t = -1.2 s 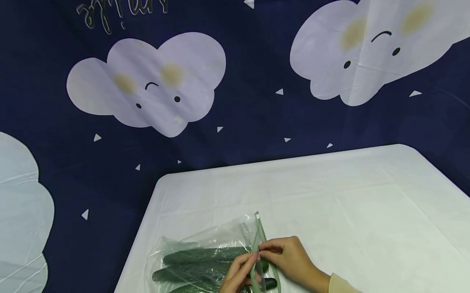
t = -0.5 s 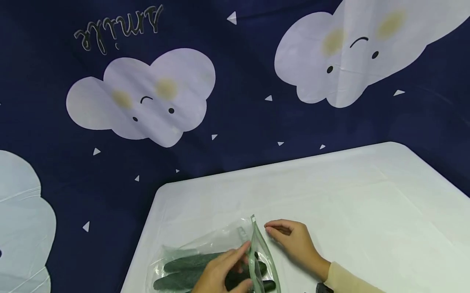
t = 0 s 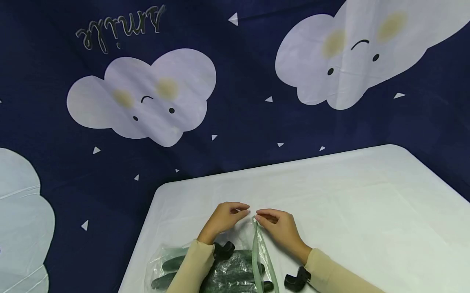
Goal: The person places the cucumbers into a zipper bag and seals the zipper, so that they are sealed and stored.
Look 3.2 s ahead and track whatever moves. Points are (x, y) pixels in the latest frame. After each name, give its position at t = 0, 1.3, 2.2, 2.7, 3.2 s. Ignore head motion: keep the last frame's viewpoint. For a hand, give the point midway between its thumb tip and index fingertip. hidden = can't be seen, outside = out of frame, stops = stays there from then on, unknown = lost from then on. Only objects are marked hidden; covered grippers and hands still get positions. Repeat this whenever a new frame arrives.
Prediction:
right hand: (257, 215) (256, 217) (261, 217) (265, 237) (273, 261)

